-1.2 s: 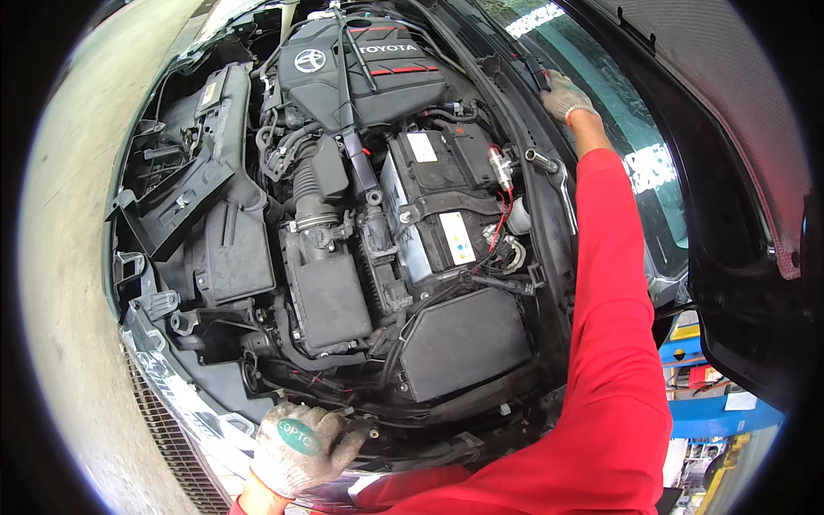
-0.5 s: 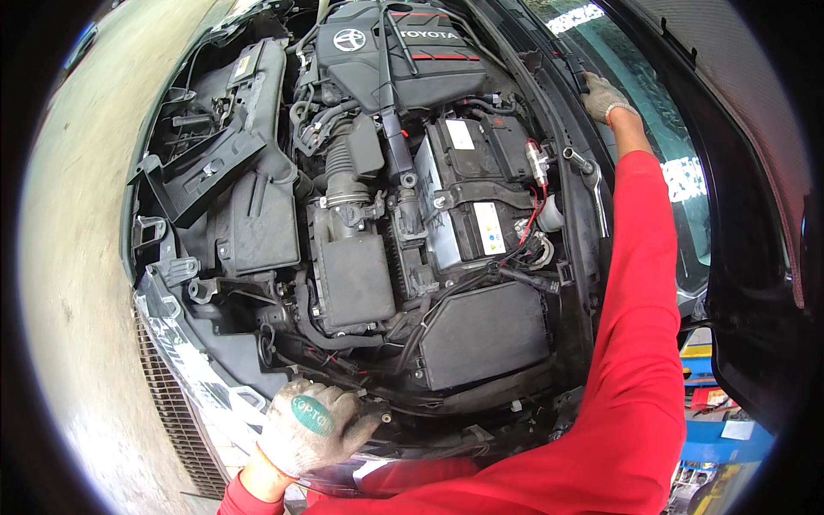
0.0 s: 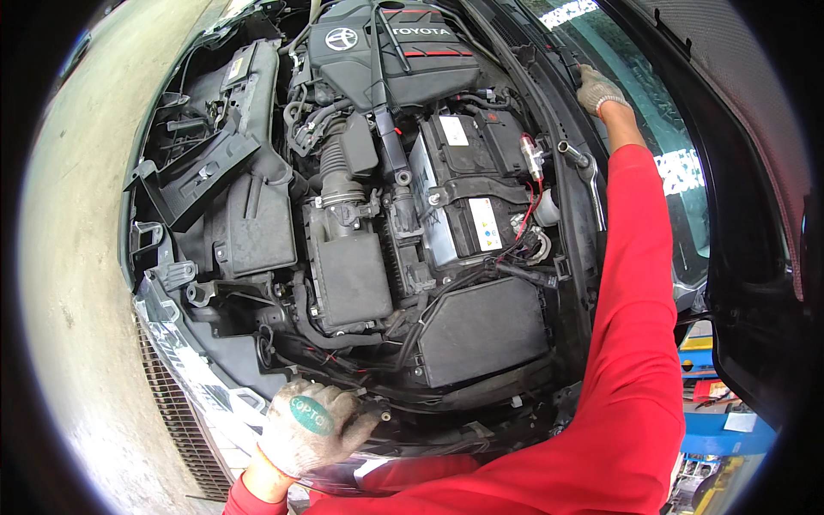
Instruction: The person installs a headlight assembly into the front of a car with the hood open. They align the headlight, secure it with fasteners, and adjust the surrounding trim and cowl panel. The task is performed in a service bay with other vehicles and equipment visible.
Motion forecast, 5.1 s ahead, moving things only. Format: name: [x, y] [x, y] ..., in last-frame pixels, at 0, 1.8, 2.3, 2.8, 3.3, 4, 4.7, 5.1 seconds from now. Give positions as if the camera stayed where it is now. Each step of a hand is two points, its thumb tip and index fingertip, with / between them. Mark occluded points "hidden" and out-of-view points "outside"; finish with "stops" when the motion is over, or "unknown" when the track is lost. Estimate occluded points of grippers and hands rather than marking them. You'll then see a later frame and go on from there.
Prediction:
black windshield wiper arm: [547, 42] [502, 6] [532, 19] hidden hidden [532, 25] stops
left hand: [373, 419]/[351, 416] [353, 413]/[329, 384] [318, 372]/[296, 353] [309, 389]/[292, 371] [308, 381]/[291, 371] [310, 372]/[291, 365] stops
right hand: [590, 84]/[583, 68] [537, 28]/[550, 27] [562, 57]/[580, 50] [555, 60]/[572, 49] [554, 62]/[573, 51] [564, 54]/[571, 47] [559, 66]/[570, 60] [563, 58]/[580, 53]

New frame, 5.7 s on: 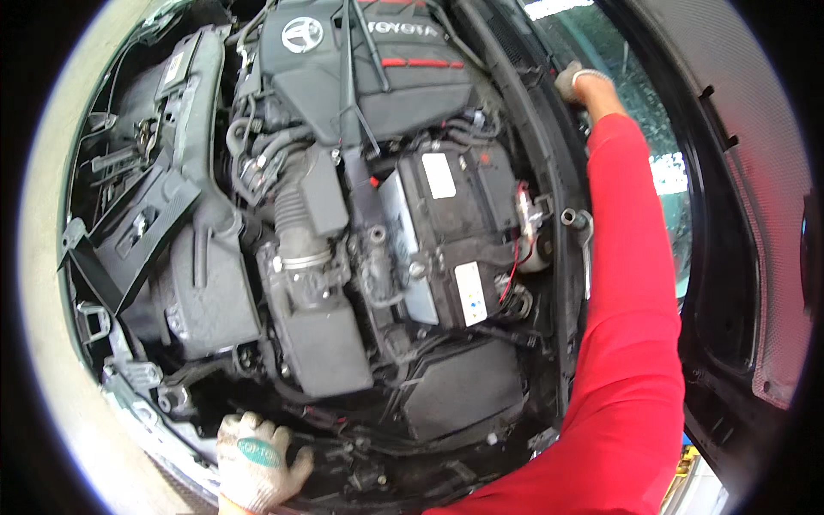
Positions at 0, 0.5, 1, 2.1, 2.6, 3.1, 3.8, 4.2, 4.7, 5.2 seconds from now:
black windshield wiper arm: [536, 35] [535, 33] [536, 31] [534, 33] [574, 16] [552, 2] [403, 54] [368, 100] [367, 98] [390, 164]
left hand: [309, 459]/[286, 451] [310, 455]/[287, 449] [310, 454]/[288, 446] [313, 455]/[288, 446] [309, 451]/[282, 440] [310, 448]/[282, 433] [307, 436]/[283, 413] [306, 433]/[284, 402] [300, 427]/[277, 398] [293, 420]/[271, 394]
right hand: [555, 82]/[570, 80] [560, 77]/[579, 73] [557, 76]/[579, 74] [551, 77]/[572, 75] [593, 44]/[611, 47] [589, 53]/[613, 51] [446, 170]/[492, 150] [377, 207]/[425, 195] [396, 221]/[425, 194] [482, 299]/[531, 254]

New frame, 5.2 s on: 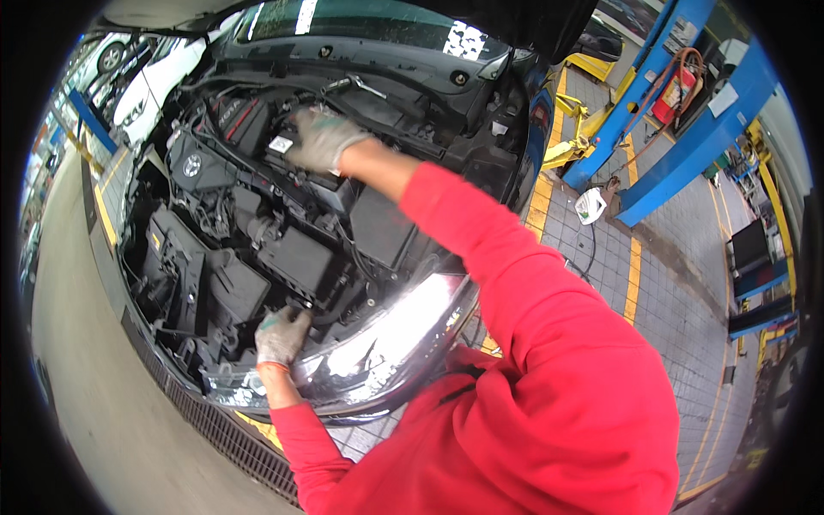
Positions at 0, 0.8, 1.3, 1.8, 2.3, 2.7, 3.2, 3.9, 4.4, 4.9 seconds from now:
black plastic cowl panel: [332, 71] [348, 80] [348, 79] [346, 77] [346, 79] [348, 76] [345, 78] [360, 70] [371, 60] [371, 50]
left hand: [307, 312]/[297, 316] [407, 136]/[409, 156] [415, 126]/[416, 142] [412, 129]/[413, 144] [410, 137]/[410, 146] [412, 135]/[409, 149] [412, 143]/[411, 155] [416, 136]/[409, 181] [376, 119]/[373, 121] [389, 105]/[386, 116]
right hand: [294, 155]/[310, 122] [471, 95]/[471, 100] [463, 78]/[461, 98] [463, 80]/[472, 104] [461, 100]/[462, 94] [467, 83]/[466, 97] [466, 90]/[470, 108] [469, 81]/[462, 87] [489, 79]/[487, 79] [493, 71]/[490, 80]

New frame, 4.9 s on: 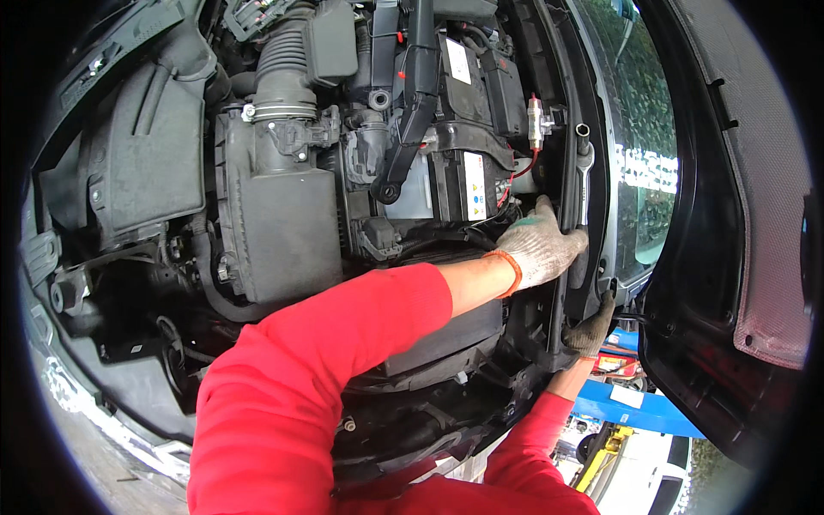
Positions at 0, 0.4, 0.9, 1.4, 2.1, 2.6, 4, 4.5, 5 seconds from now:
black plastic cowl panel: [586, 129] [591, 136] [596, 177] [591, 146] [593, 121] [595, 123] [580, 137] [589, 152] [596, 158]
left hand: [581, 241]/[542, 211] [585, 250]/[574, 232] [572, 263]/[582, 252] [563, 175]/[512, 151] [604, 184]/[564, 164] [603, 201]/[568, 161] [538, 182]/[537, 173] [532, 172]/[528, 166] [542, 211]/[532, 203]
right hand: [609, 292]/[594, 281] [613, 293]/[592, 277] [614, 297]/[597, 281] [606, 296]/[588, 284] [616, 295]/[598, 283] [614, 295]/[595, 280] [589, 289]/[577, 275] [603, 285]/[581, 270] [591, 274]/[560, 270]

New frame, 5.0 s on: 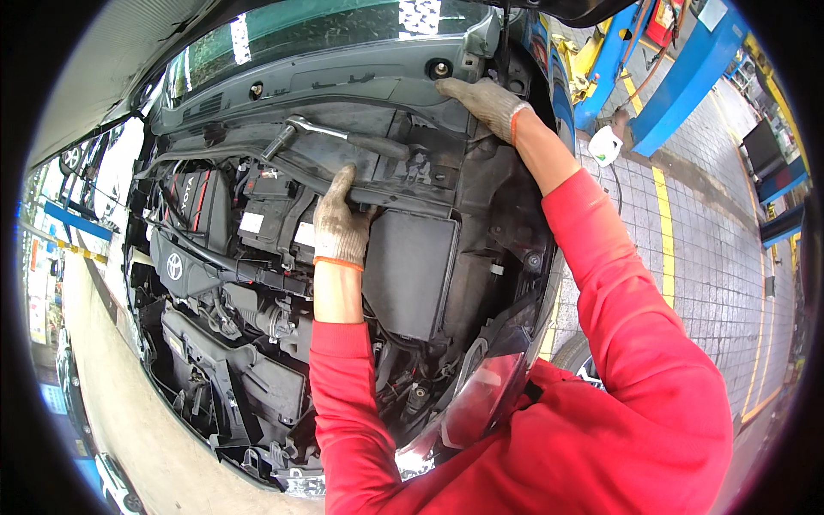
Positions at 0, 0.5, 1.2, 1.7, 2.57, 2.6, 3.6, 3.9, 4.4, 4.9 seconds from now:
black plastic cowl panel: [296, 113] [293, 116] [287, 120] [285, 117] [277, 119] [275, 117] [289, 115] [289, 116] [292, 93] [292, 93]
left hand: [345, 168]/[349, 162] [351, 178]/[353, 172] [343, 183]/[342, 180] [340, 174]/[343, 171] [328, 173]/[330, 169] [330, 173]/[333, 168] [320, 213]/[317, 216] [355, 388]/[338, 378] [377, 416]/[364, 408] [396, 425]/[387, 409]
right hand: [439, 84]/[452, 103] [434, 91]/[454, 102] [462, 116]/[435, 95] [459, 101]/[438, 88] [444, 82]/[459, 87] [447, 82]/[461, 89] [439, 71]/[473, 85] [433, 81]/[464, 67] [458, 283]/[430, 236] [512, 360]/[491, 340]

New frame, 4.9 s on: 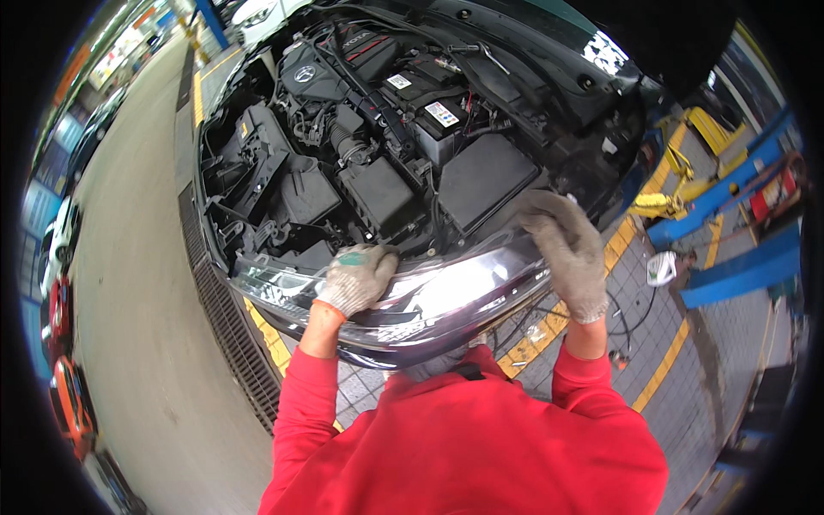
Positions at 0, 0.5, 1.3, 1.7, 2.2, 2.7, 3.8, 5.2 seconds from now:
orange-handled screwdriver: hidden hidden hidden hidden [452, 393] [440, 389] [246, 365] [150, 167]
left hand: [391, 266]/[392, 255] [391, 249]/[389, 233] [342, 214]/[340, 201] [342, 212]/[346, 194] [343, 220]/[328, 185] [281, 169]/[274, 130] [209, 344]/[216, 331] [148, 162]/[151, 172]
right hand: [539, 223]/[533, 203] [603, 400]/[598, 382] [556, 445]/[545, 437] [525, 458]/[514, 457] [418, 410]/[420, 409] [431, 386]/[432, 386] [230, 371]/[236, 367] [147, 170]/[154, 167]

